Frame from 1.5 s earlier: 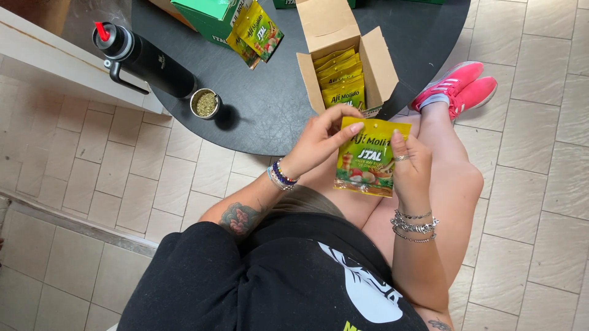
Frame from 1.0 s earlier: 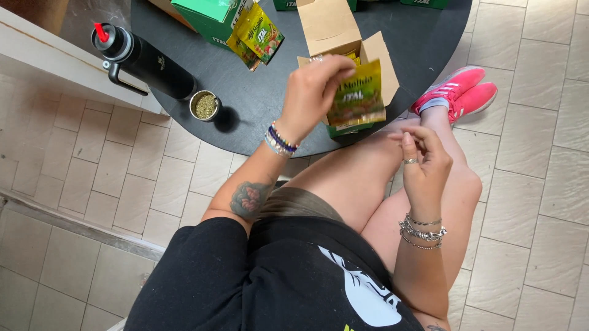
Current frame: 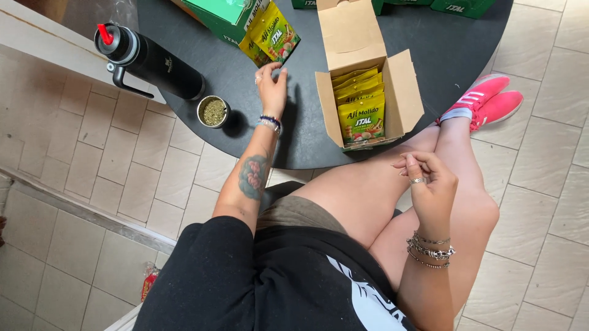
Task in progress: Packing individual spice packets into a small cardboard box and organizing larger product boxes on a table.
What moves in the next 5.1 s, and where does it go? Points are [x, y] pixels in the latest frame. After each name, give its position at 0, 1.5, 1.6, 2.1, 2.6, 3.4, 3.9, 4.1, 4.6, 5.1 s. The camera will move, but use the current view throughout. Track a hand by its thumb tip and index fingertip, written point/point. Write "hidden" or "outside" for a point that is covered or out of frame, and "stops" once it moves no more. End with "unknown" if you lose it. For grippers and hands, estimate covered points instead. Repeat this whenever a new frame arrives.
yellow Aji Molido spice packet: [276, 35] [407, 153] [409, 153] [404, 154] [391, 160] [393, 160] [397, 171] [398, 173] [398, 174] [388, 185]
left hand: [283, 69]/[282, 65] [386, 175]/[378, 136] [386, 174]/[375, 125] [392, 182]/[394, 167] [391, 187]/[391, 175] [391, 186]/[389, 174] [404, 191]/[387, 197] [400, 190]/[379, 201] [394, 183]/[376, 196] [388, 179]/[371, 189]
right hand: [412, 157]/[405, 158] [399, 178]/[408, 165] [398, 178]/[406, 168] [404, 178]/[403, 174] [397, 178]/[396, 173] [388, 179]/[392, 171] [387, 184]/[391, 177] [387, 183]/[387, 183] [395, 176]/[387, 180] [382, 188]/[382, 186]

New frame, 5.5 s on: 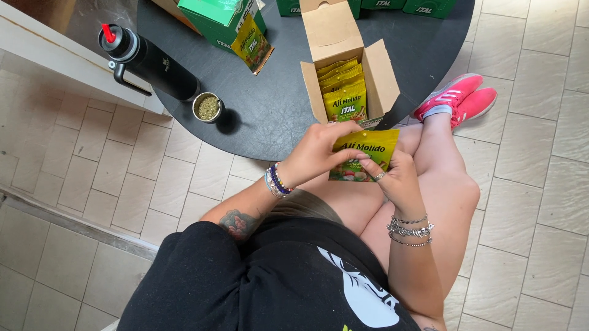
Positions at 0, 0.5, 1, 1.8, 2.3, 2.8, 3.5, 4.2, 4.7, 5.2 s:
yellow Aji Molido spice packet: [364, 155] [363, 159] [360, 140] [344, 105] stops
yellow Aji Molido spice packet: [252, 45] [252, 45] [252, 45] [252, 45] [254, 41] [242, 46] [394, 137] [392, 136] [375, 132] [374, 135]
left hand: [364, 154]/[366, 128] [365, 151]/[364, 136] [358, 125]/[360, 121] [289, 60]/[289, 54] [266, 63]/[256, 55] [250, 67]/[246, 57] [383, 160]/[378, 123] [374, 142]/[370, 147] [360, 123]/[361, 143] [372, 144]/[366, 145]
right hand: [360, 158]/[361, 154] [359, 157]/[360, 152] [359, 151]/[361, 148] [382, 140]/[374, 144] [378, 136]/[371, 140] [376, 134]/[369, 137] [376, 151]/[390, 138] [388, 143]/[385, 138] [372, 145]/[372, 153] [375, 138]/[374, 149]

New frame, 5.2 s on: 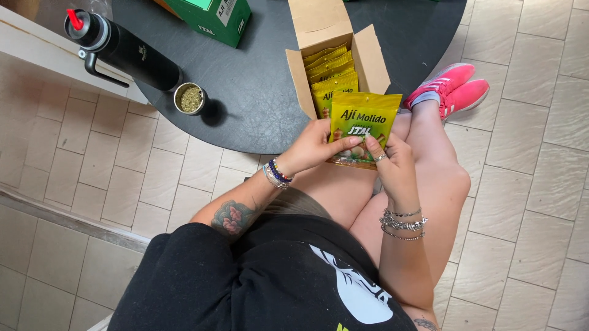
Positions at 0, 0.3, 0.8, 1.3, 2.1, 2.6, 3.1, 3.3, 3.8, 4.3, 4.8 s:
yellow Aji Molido spice packet: [362, 130] [361, 127] [363, 118] [346, 122] [344, 84] [343, 92] [344, 89] [339, 97] hidden hidden hidden
left hand: [360, 138]/[354, 139] [362, 147]/[353, 138] [354, 147]/[343, 130] [349, 125]/[335, 93] [348, 103]/[348, 101] [344, 111]/[343, 116] [358, 103]/[343, 110] [340, 72]/[333, 65] [339, 98]/[338, 95] [338, 99]/[338, 77] [338, 91]/[338, 81]
right hand: [363, 132]/[363, 143] [364, 129]/[364, 144] [366, 133]/[367, 143] [357, 140]/[366, 164] [371, 131]/[369, 132] [359, 136]/[361, 109] [356, 139]/[361, 109] stops

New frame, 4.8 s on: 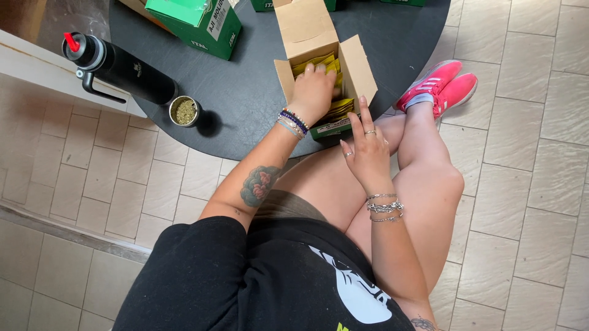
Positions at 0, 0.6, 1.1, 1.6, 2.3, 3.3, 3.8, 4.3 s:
left hand: [328, 97]/[327, 87] [319, 89]/[320, 76] [304, 83]/[315, 73] [273, 64]/[279, 62] [311, 70]/[295, 49] [320, 126]/[312, 106] [320, 128]/[314, 109] [315, 133]/[314, 114]
right hand: [345, 144]/[350, 116] [345, 143]/[350, 115] [344, 144]/[348, 116] [340, 138]/[376, 101] [347, 142]/[344, 113] [347, 138]/[355, 111] [341, 138]/[351, 106] [347, 136]/[350, 107]

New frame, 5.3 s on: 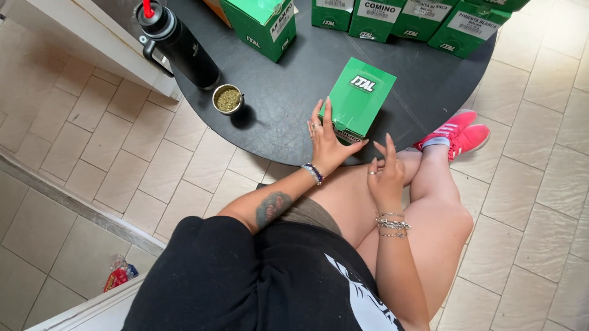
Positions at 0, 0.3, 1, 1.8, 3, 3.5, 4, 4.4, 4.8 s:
green ITAL Aji Molido box: [358, 99] [339, 83] outside outside stops
left hand: [367, 146]/[327, 99] [349, 124]/[310, 77] outside [294, 22]/outside unknown
right hand: [376, 161]/[387, 137] [384, 168]/[392, 144] [376, 167]/[373, 155] [384, 159]/[380, 150] [386, 161]/[390, 148] [386, 162]/[387, 150] [386, 165]/[387, 153] [378, 160]/[381, 147] [377, 162]/[379, 152]

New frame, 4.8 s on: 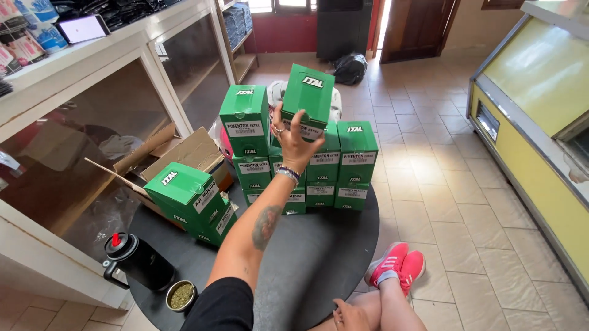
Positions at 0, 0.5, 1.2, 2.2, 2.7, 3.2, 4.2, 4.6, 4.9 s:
green ITAL Pimenton Extra box: [307, 101] [309, 235] [300, 317] [300, 320] [302, 322] [302, 326] stops
left hand: [322, 133]/[303, 111] [313, 269]/[298, 225] outside/[311, 306] outside/[308, 300] outside/[316, 306] outside/[317, 311] outside/[320, 321] outside/[321, 328] outside/[312, 318]
right hand: [335, 311]/[333, 299] [333, 306]/[332, 292] outside [309, 328]/[311, 299] outside/[328, 318] [312, 327]/[326, 312] outside/[324, 327] outside outside/[317, 330]

